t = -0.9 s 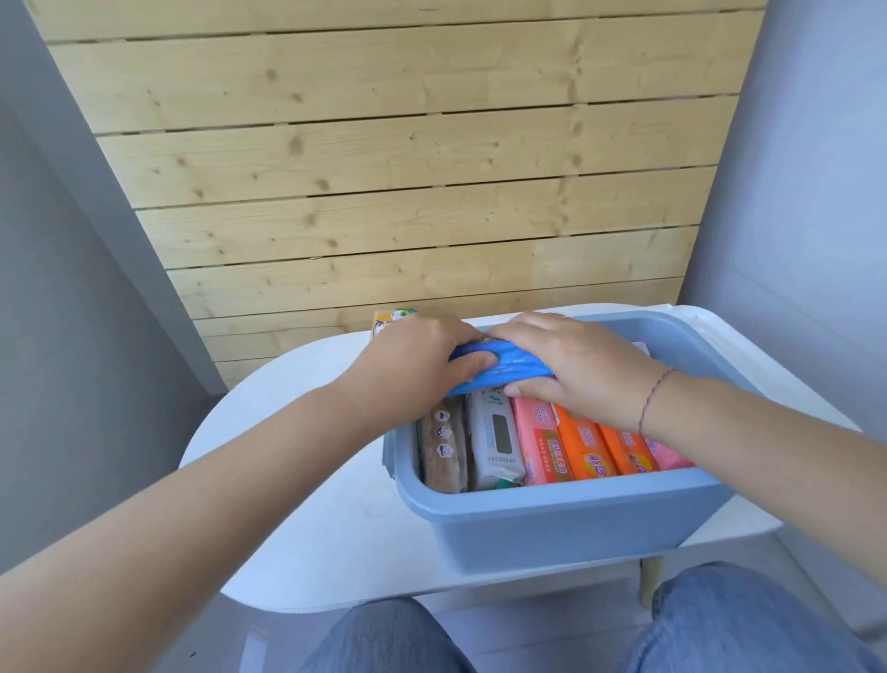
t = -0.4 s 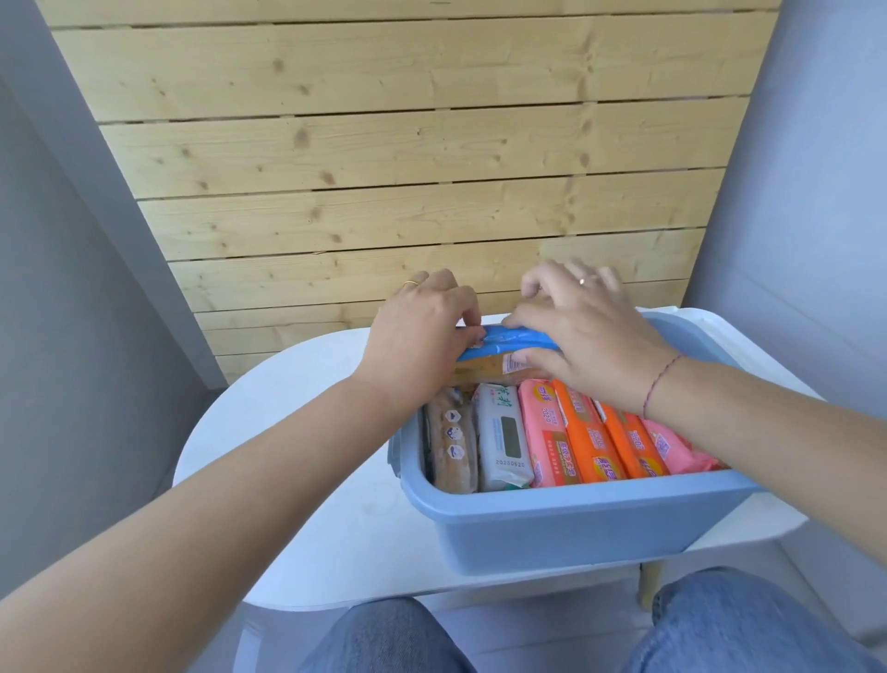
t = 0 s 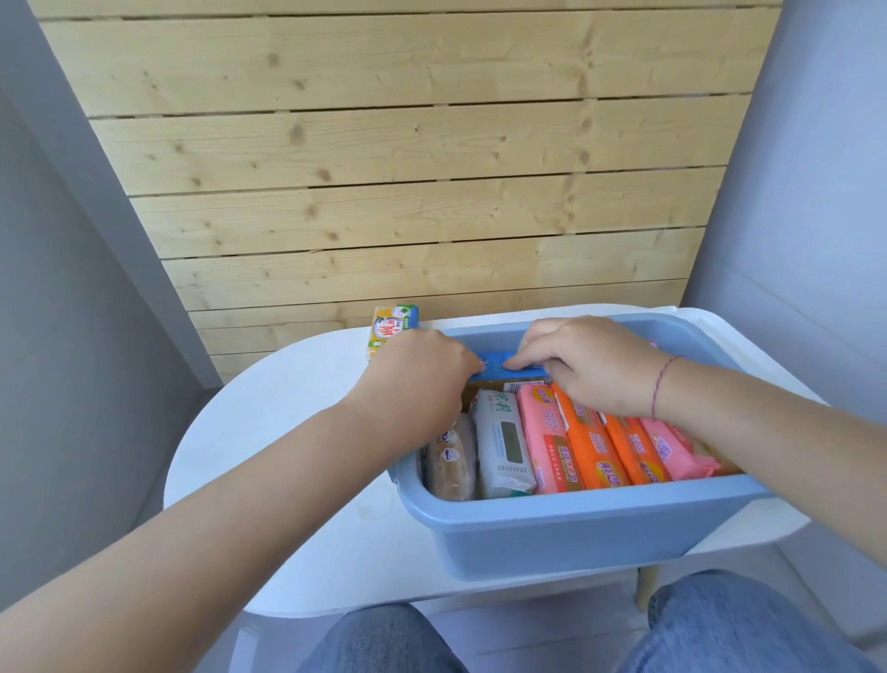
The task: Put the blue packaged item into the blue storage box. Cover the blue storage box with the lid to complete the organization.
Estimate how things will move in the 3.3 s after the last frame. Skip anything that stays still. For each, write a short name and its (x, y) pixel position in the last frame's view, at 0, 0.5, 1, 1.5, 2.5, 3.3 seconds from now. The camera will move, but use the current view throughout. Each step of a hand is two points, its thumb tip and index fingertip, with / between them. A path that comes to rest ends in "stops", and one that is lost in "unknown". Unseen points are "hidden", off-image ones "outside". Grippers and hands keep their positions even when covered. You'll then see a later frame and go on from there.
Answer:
blue and yellow printed soap pack: (392, 326) (392, 326) (398, 320) (343, 301) (545, 410) (545, 410)
white plastic lid with handle: (751, 354) (751, 354) (751, 354) (751, 354) (757, 396) (767, 281)
left hand: (449, 371)/(478, 357) (377, 285)/(411, 275) (387, 338)/(376, 338) (356, 322)/(334, 315) (531, 335)/(503, 294) (686, 234)/(656, 245)
right hand: (542, 349)/(495, 357) (537, 340)/(500, 351) (534, 328)/(503, 331) (542, 328)/(511, 324) (748, 380)/(773, 366) outside/(884, 295)

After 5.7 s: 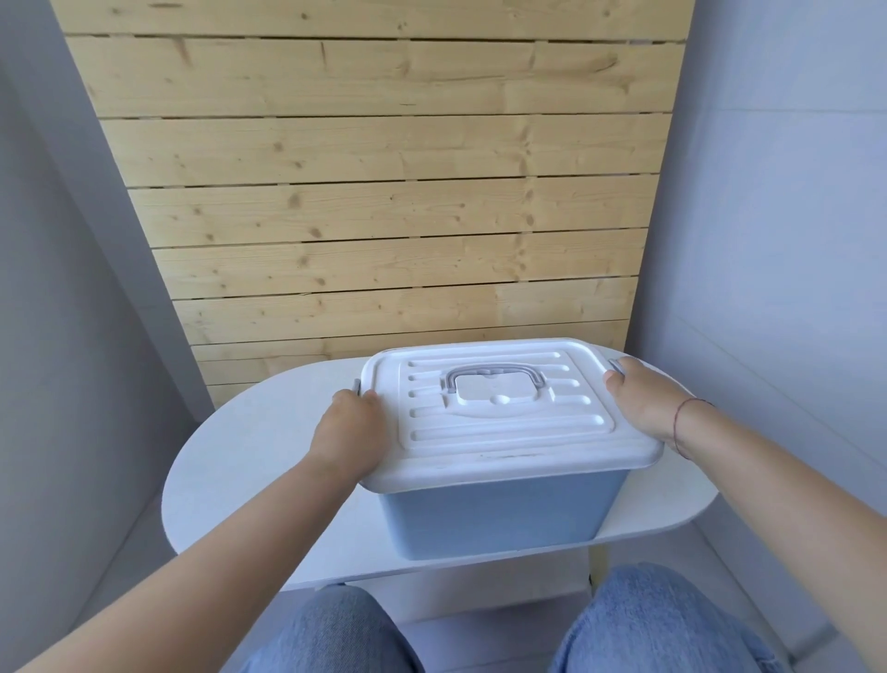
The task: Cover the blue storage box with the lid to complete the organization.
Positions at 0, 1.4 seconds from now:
white plastic lid with handle: (502, 407) (448, 331)
blue storage box: (502, 493) (451, 394)
left hand: (367, 389)/(368, 415) (371, 343)/(359, 323)
right hand: (610, 367)/(608, 363) (534, 321)/(530, 303)

